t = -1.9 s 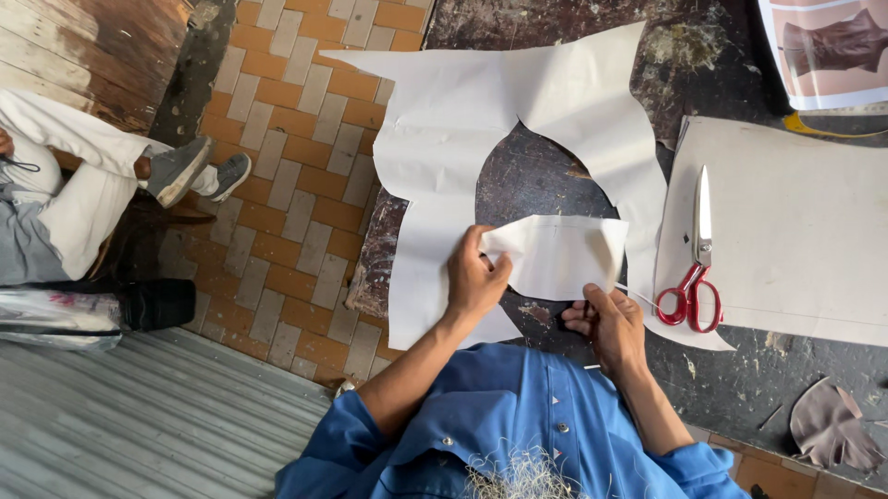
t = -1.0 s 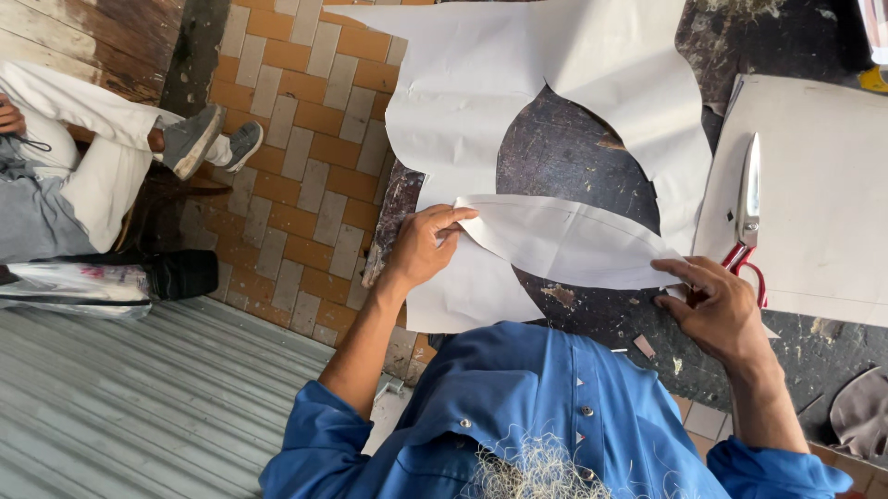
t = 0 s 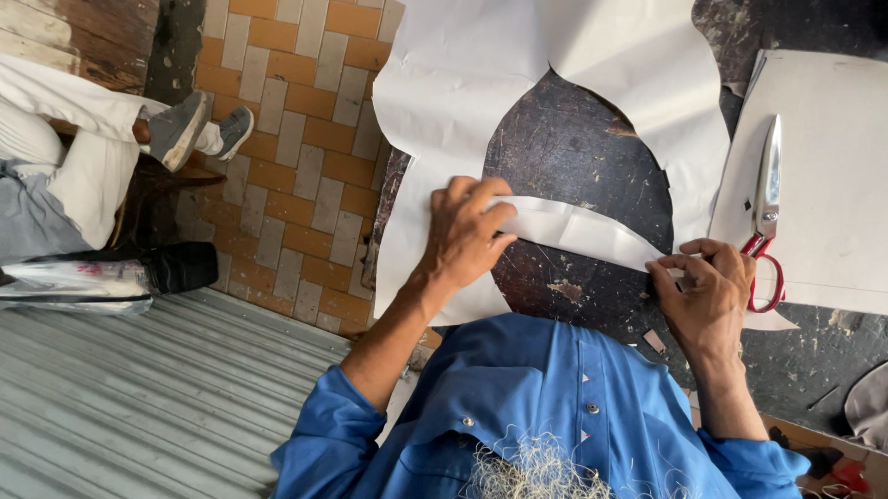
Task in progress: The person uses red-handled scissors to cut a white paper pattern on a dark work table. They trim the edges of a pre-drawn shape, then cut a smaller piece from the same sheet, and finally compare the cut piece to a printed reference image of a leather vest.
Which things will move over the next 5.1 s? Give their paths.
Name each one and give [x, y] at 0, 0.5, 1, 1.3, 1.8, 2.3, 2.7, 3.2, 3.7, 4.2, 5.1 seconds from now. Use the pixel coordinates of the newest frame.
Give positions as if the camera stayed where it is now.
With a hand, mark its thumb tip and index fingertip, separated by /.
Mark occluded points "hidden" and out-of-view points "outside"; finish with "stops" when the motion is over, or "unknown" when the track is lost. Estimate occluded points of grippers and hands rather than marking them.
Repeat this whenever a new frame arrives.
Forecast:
leaf-shaped white paper pattern piece: [576, 230] [577, 217] [570, 210] [568, 212] [568, 213] [552, 210] [553, 209] [573, 210] [558, 216] [542, 220] [585, 201]
left hand: [509, 238]/[504, 222] [526, 217]/[515, 214] [528, 199]/[510, 199] [526, 199]/[507, 201] [525, 199]/[514, 188] [589, 284]/[600, 221] [592, 293]/[606, 223] [588, 293]/[593, 217] [539, 294]/[526, 213] [476, 280]/[436, 212] [606, 273]/[596, 238]
right hand: [653, 271]/[664, 262] [629, 240]/[641, 248] [629, 216]/[659, 236] [629, 214]/[661, 234] [622, 215]/[658, 234] [638, 220]/[671, 229] [600, 284]/[608, 243] [608, 288]/[629, 240] [605, 297]/[647, 250] [592, 304]/[649, 261] [620, 245]/[632, 237]

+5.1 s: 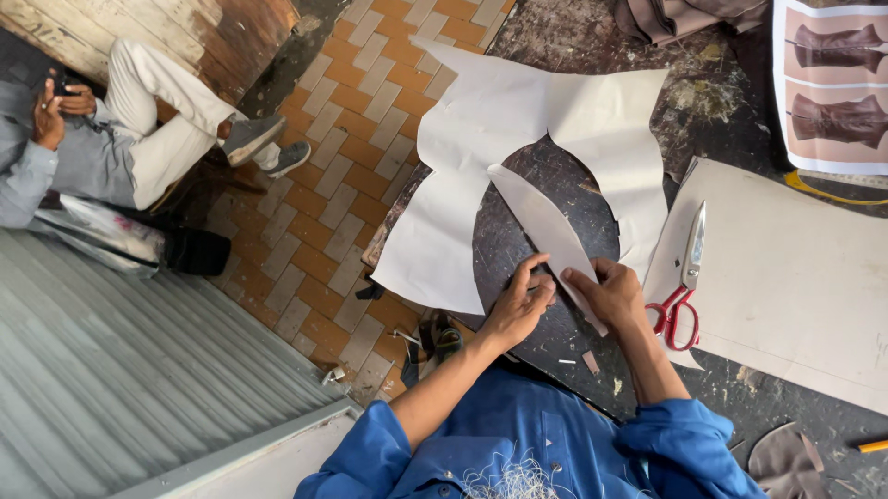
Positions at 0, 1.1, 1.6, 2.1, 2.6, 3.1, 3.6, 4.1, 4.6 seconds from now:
leaf-shaped white paper pattern piece: [547, 236] [611, 196] [634, 193] [672, 176] [709, 183] [719, 184] [738, 198] [732, 198] [737, 181]
red-handled scissors: [688, 279] [706, 276] [710, 275] [727, 335] [720, 325] [720, 325] [734, 324] stops
left hand: [548, 286]/[549, 264] [657, 261]/[642, 206] [675, 253]/[671, 221] [737, 257]/[730, 226] [776, 279]/[773, 226] [780, 289]/[788, 225] [797, 312]/[822, 224] [787, 293]/[811, 226] [791, 289]/[810, 230]
right hand: [567, 275]/[579, 276] [662, 324]/[680, 330] [703, 307]/[693, 319] [730, 401]/[705, 385] [733, 399]/[699, 371] [705, 385]/[713, 387] [726, 385]/[721, 381] [727, 387]/[719, 383] [714, 383]/[722, 386]

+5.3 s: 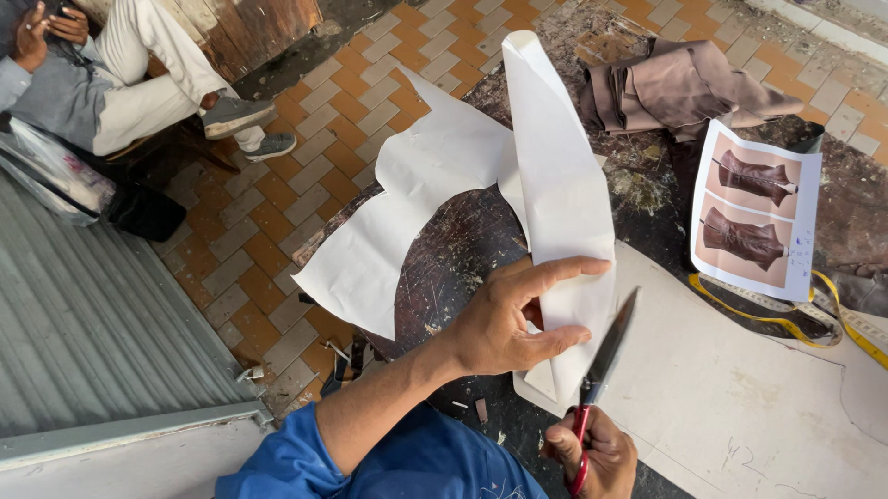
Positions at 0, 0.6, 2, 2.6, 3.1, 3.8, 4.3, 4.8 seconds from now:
leaf-shaped white paper pattern piece: [568, 211] [570, 269] [550, 260] [547, 273] [531, 300] [532, 284] [535, 301] [533, 295]
red-handled scissors: [590, 388] [636, 346] [617, 338] [609, 347] [584, 370] [559, 368] [555, 371] [596, 345]
left hand: [581, 338]/[598, 267] [555, 339]/[555, 286] [509, 291]/[528, 258] [544, 305]/[549, 265] [537, 285]/[544, 227] [544, 296]/[552, 238] [544, 320]/[562, 266] [564, 313]/[536, 258]
right hand: [551, 421]/[559, 432] [558, 378]/[576, 372] [555, 376]/[565, 372] [545, 382]/[559, 378] [536, 408]/[551, 402] [535, 416]/[538, 411] [535, 421]/[533, 412] [547, 387]/[555, 381]

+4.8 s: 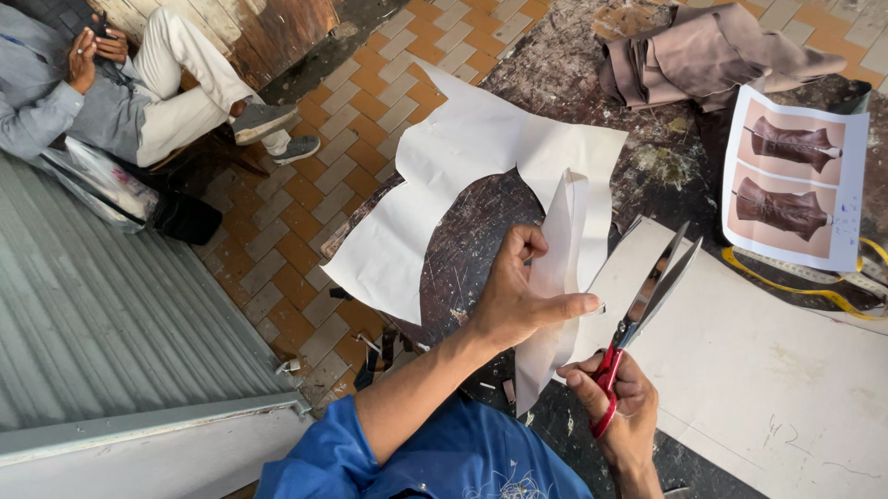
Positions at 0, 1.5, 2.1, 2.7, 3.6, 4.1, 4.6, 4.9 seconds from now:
leaf-shaped white paper pattern piece: [555, 284] [504, 308] [505, 308] [537, 324] [487, 286] [476, 272] [473, 279] [470, 280]
red-handled scissors: [624, 333] [604, 339] stops
left hand: [588, 301]/[557, 246] [513, 330]/[516, 267] [511, 275]/[495, 219] [543, 312]/[539, 301] [463, 283]/[468, 278] [442, 285]/[435, 282] [450, 289]/[438, 289] [450, 289]/[443, 271]
right hand: [574, 377]/[583, 371] [537, 376]/[563, 349] [532, 388]/[563, 356] [584, 349]/[611, 336] [518, 308]/[512, 292] [486, 311]/[494, 312] [484, 283]/[508, 275] [483, 287]/[490, 269]

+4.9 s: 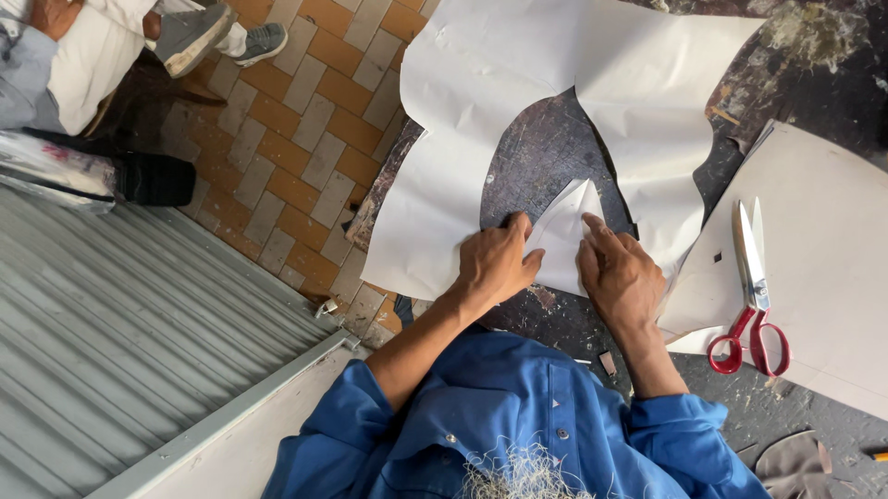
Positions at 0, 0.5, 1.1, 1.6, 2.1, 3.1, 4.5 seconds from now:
left hand: [540, 253]/[525, 233] [570, 252]/[572, 209] [575, 184]/[575, 179] [586, 185]/[578, 172] [579, 189]/[576, 181] [561, 245]/[584, 174] [512, 282]/[580, 169]
right hand: [584, 245]/[587, 217] [587, 243]/[592, 218] [585, 242]/[593, 215] [587, 245]/[592, 219] [589, 238]/[599, 214] [538, 326]/[542, 271] [573, 246]/[611, 225]

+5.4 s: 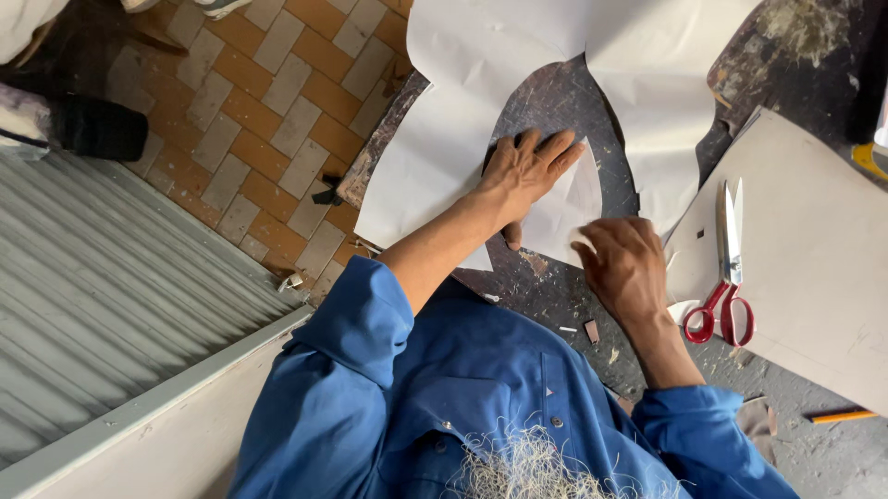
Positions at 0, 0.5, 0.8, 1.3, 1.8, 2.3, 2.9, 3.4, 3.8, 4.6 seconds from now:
leaf-shaped white paper pattern piece: [559, 208] [563, 208] [557, 213] [557, 196] [556, 188] [559, 185] [560, 184] [555, 184] [557, 199] [554, 205]
red-handled scissors: [731, 270] [731, 270] [731, 270] [731, 270] [731, 270] [731, 270] [731, 270] [726, 268] [660, 320] [616, 280]
left hand: [508, 248]/[574, 136] [536, 250]/[508, 226] [544, 246]/[523, 211] [554, 145]/[565, 128] [565, 209]/[583, 165] [568, 219]/[585, 173] [556, 229]/[589, 226] [566, 234]/[594, 219] [566, 248]/[595, 231] [560, 258]/[592, 243]
right hand: [572, 251]/[583, 233] [559, 248]/[562, 222] [558, 239]/[570, 187] [563, 229]/[570, 234] [585, 237]/[585, 241] [586, 240]/[590, 240] [669, 269]/[673, 270] [698, 312]/[735, 319] [652, 348]/[646, 367] [614, 294]/[619, 325]

